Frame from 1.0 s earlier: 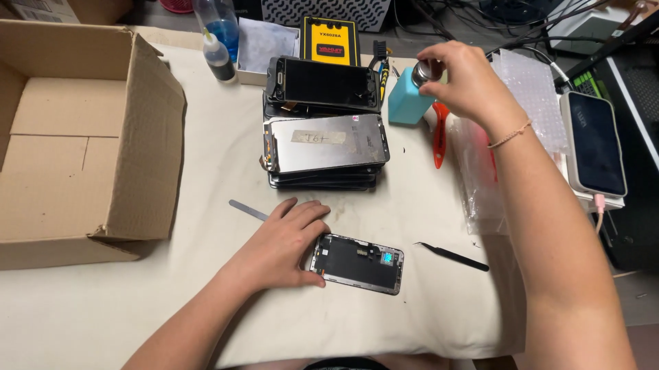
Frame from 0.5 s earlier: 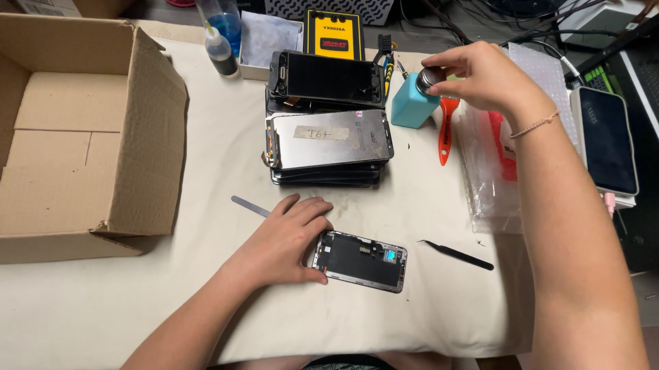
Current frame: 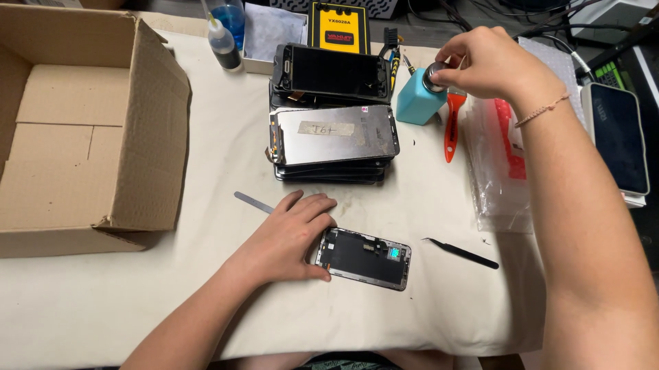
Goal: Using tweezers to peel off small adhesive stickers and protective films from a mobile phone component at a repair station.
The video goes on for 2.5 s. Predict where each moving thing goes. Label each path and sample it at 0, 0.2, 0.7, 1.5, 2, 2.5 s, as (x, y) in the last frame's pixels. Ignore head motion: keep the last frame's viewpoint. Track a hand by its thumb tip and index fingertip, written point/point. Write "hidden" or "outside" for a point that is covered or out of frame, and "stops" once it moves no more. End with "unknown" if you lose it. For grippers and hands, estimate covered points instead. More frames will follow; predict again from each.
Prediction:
right hand: (432, 76)/(436, 72) (428, 72)/(448, 77) (445, 79)/(438, 63) (464, 52)/(437, 55) (418, 29)/(400, 36) (391, 58)/(394, 49)

